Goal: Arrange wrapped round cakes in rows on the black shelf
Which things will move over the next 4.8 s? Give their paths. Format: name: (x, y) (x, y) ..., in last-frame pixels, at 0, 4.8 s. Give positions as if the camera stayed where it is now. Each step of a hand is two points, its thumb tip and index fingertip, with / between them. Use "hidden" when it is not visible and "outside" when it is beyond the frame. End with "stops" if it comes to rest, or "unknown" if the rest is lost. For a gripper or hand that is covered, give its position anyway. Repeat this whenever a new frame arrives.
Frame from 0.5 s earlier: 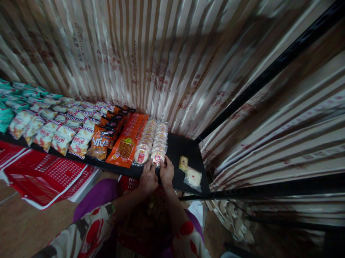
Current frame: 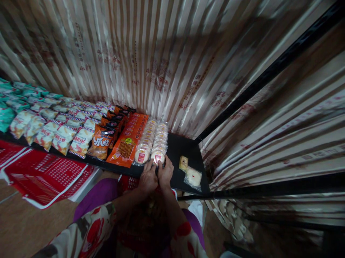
left hand: (153, 176)/(157, 164) (137, 198)/(139, 189)
right hand: (162, 162)/(164, 156) (146, 206)/(146, 200)

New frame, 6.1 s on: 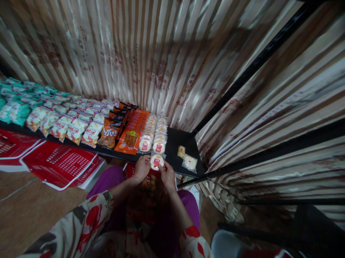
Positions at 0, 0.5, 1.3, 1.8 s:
wrapped round white cake with red label: (157, 163) (158, 158) (159, 154) (158, 152)
left hand: (147, 162)/(151, 157) (149, 159)/(153, 155) (151, 157)/(154, 152) (151, 156)/(154, 151)
right hand: (160, 165)/(161, 161) (162, 160)/(163, 157) (163, 157)/(164, 154) (162, 155)/(164, 153)

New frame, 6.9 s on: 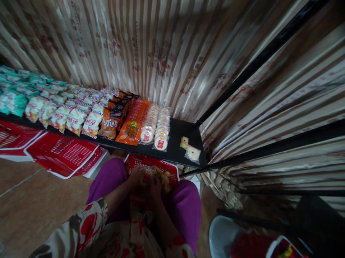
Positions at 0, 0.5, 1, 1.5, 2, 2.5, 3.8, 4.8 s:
wrapped round white cake with red label: (146, 176) (149, 173) (146, 167) (147, 154) (148, 143) (146, 141) stops
right hand: (152, 177)/(150, 177) (154, 174)/(152, 176) (152, 170)/(152, 168) (151, 156)/(151, 153) (153, 146)/(156, 145) (152, 145)/(154, 141) (149, 150)/(149, 142) (162, 147)/(168, 141)

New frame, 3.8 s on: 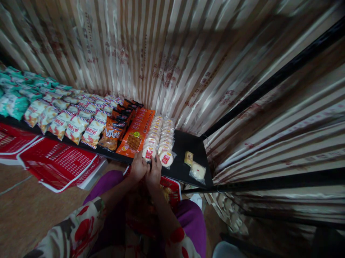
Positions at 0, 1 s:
right hand: (151, 166)/(151, 156) (164, 163)/(171, 156)

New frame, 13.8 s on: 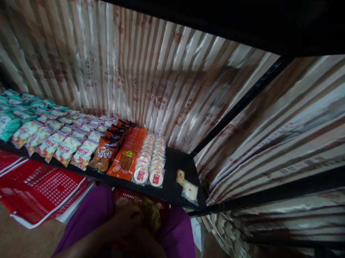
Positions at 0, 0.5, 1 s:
left hand: (138, 219)/(141, 223) (150, 155)/(152, 158) (151, 138)/(153, 139)

